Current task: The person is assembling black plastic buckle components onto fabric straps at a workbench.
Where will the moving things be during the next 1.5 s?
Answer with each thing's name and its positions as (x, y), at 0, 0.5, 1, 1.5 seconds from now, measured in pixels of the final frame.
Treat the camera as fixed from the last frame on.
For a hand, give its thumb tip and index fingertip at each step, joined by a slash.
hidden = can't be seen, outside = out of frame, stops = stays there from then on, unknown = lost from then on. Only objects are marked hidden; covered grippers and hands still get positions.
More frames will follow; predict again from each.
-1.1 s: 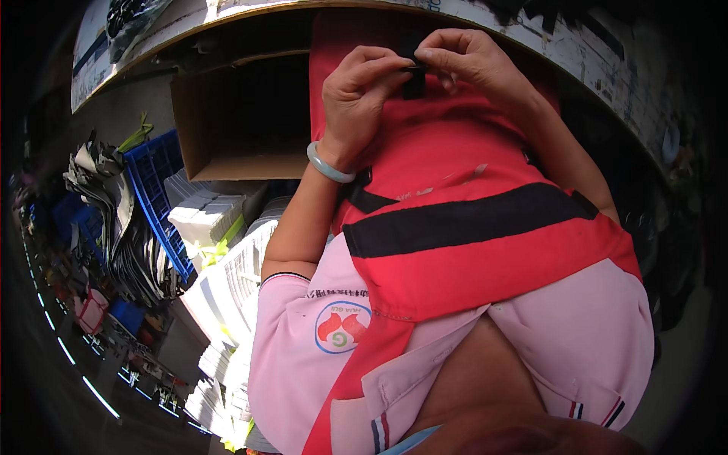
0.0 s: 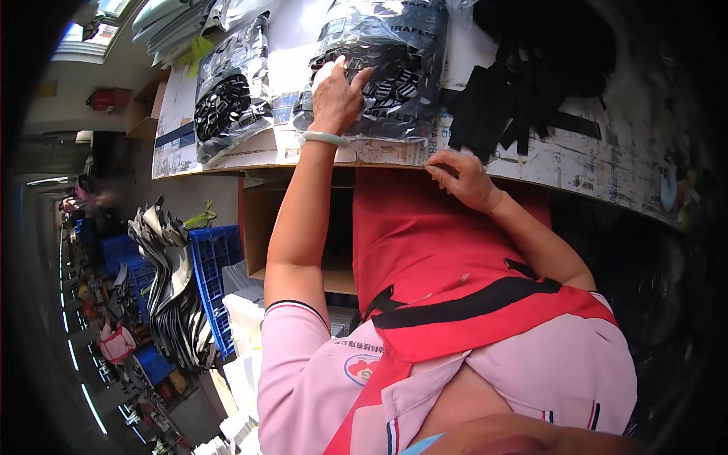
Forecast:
handful of black plastic buckles: hidden (347, 61) (384, 102) (417, 202)
left hand: (371, 75)/(342, 63) (365, 56)/(359, 60) (385, 85)/(389, 87) (413, 175)/(428, 178)
right hand: (432, 171)/(431, 169) (430, 172)/(428, 167) (443, 154)/(438, 154) (446, 164)/(445, 171)

